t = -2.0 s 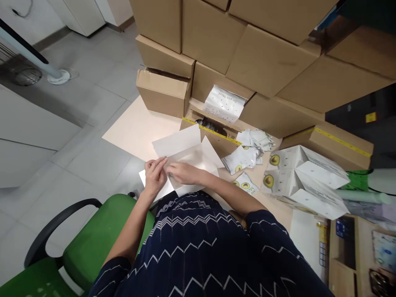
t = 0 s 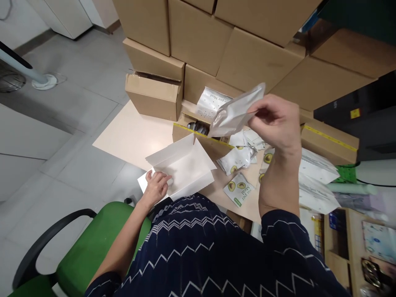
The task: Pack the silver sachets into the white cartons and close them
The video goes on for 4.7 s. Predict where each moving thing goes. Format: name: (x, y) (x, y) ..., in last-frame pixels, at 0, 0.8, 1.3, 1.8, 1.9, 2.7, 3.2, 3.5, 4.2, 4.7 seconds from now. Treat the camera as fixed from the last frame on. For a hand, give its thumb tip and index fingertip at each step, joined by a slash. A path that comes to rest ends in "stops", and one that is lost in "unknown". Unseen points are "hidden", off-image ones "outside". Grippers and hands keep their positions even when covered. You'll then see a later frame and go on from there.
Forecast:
silver sachet: (236, 113) (171, 178) (171, 179) (171, 179) (171, 179) hidden hidden hidden hidden hidden
silver sachet: hidden hidden hidden hidden (203, 132) (185, 171) (171, 179) stops
silver sachet: hidden hidden hidden hidden hidden hidden hidden hidden (205, 130) (219, 148)
left hand: (164, 182)/(172, 178) (165, 181)/(171, 169) (164, 180)/(171, 178) (164, 180)/(171, 178) (164, 180)/(171, 178) (168, 181)/(171, 171) (167, 180)/(175, 168) (167, 179)/(175, 170) (167, 180)/(175, 173) (167, 179)/(175, 174)
right hand: (252, 118)/(248, 117) (176, 175)/(173, 178) (206, 133)/(203, 137) (205, 140)/(205, 142) (208, 138)/(208, 140) (194, 166)/(196, 169) (173, 174)/(172, 177) (202, 139)/(198, 145) (210, 128)/(208, 129) (238, 153)/(231, 151)

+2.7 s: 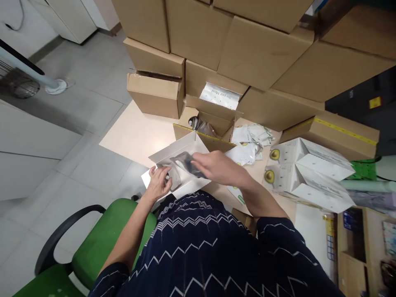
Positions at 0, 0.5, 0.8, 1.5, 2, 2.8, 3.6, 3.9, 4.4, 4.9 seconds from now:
white carton with avocado print: (183, 165) (182, 166) (184, 167) (184, 167) (177, 172) (183, 166) stops
silver sachet: (184, 167) (172, 176) (172, 175) (172, 175) (172, 175) hidden hidden hidden hidden hidden
silver sachet: hidden hidden hidden (205, 127) (215, 143) (176, 176) (174, 172) (174, 172) hidden hidden
silver sachet: hidden hidden hidden hidden hidden hidden hidden (212, 127) (189, 166) (177, 176)
left hand: (169, 178)/(172, 168) (168, 177)/(177, 165) (169, 177)/(177, 168) (168, 178)/(177, 170) (169, 177)/(176, 172) (171, 178)/(180, 166) (170, 178)/(180, 169) (170, 178)/(180, 169) (171, 178)/(181, 169) (171, 177)/(182, 164)
right hand: (192, 162)/(195, 166) (174, 172)/(174, 174) (200, 135)/(197, 142) (211, 124)/(209, 125) (235, 147)/(228, 146) (178, 171)/(177, 170) unknown

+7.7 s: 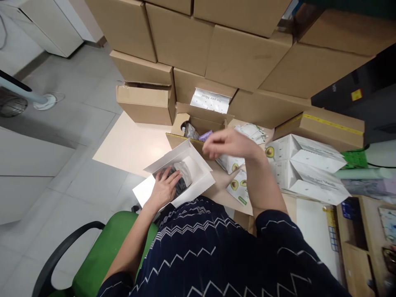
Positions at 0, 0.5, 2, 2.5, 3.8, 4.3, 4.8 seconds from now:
bunch of silver sachets: (191, 131) (188, 131) (245, 164) (236, 166) (226, 169) stops
right hand: (202, 147)/(200, 153) (187, 129)/(183, 128) (262, 162)/(262, 164) (255, 168)/(253, 172) (204, 130)/(203, 136) unknown

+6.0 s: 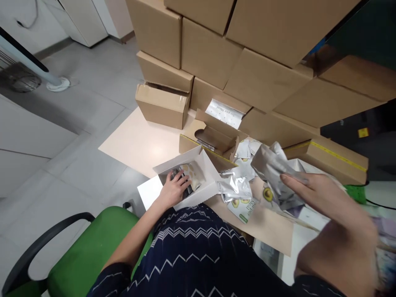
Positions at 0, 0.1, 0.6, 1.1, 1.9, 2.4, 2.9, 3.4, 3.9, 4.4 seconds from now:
silver sachet: (275, 172) (258, 177) (238, 165) (193, 176) (195, 173) (195, 173) (195, 173) (195, 173) hidden hidden
silver sachet: (205, 144) (205, 144) (205, 144) (205, 144) (205, 144) (203, 145) (202, 147) (248, 115) (200, 173) (195, 172)
right hand: (275, 176)/(295, 195) (262, 174)/(279, 191) (260, 168)/(249, 160) (194, 176)/(193, 173) (226, 137)/(221, 143) unknown

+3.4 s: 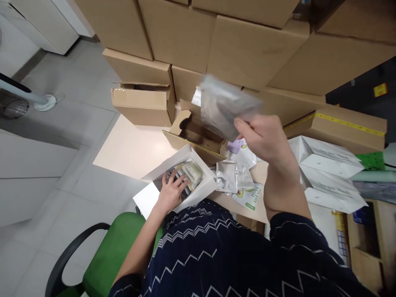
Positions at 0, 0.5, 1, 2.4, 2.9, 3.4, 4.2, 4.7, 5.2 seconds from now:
white carton with avocado print: (181, 179) (179, 178) (180, 177) (170, 183) (169, 180) (168, 179) (169, 180) (168, 176) (179, 188)
silver sachet: (228, 107) (192, 176) (190, 173) hidden hidden hidden hidden hidden hidden
left hand: (178, 192)/(190, 181) (179, 192)/(191, 181) (178, 191)/(189, 179) (165, 203)/(165, 190) (165, 211)/(168, 199) (157, 191)/(125, 180) (156, 186)/(141, 178) (161, 190)/(156, 177) (170, 205)/(165, 186)
right hand: (235, 124)/(231, 136) (202, 185)/(195, 171) (198, 178)/(197, 171) (198, 186)/(186, 181) (198, 186)/(191, 183) (189, 177)/(192, 154) (186, 191)/(181, 169) (181, 197)/(181, 176) (195, 211)/(197, 182)

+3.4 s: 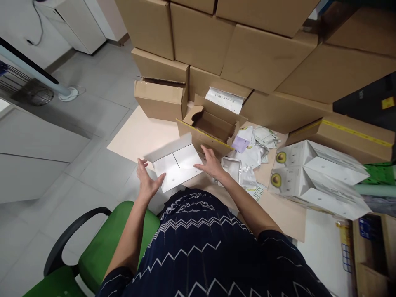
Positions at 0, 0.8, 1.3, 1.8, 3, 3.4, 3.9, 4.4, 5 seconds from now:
white carton with avocado print: (176, 165) (175, 167) (175, 163) (185, 172) (313, 221) stops
brown cardboard box with yellow tape: (209, 130) (209, 130) (209, 130) (209, 130) (209, 130) (210, 127) (192, 147) (193, 151) (183, 150)
left hand: (165, 173)/(139, 158) (164, 170)/(150, 161) (168, 174)/(164, 162) (177, 185)/(174, 168) (267, 198)/(281, 196) (193, 135)/(194, 132) (197, 173)/(196, 168) (169, 174)/(168, 170) (164, 170)/(164, 174)
right hand: (195, 165)/(200, 145) (191, 178)/(188, 157) (186, 183)/(188, 163) (200, 193)/(204, 168) unknown

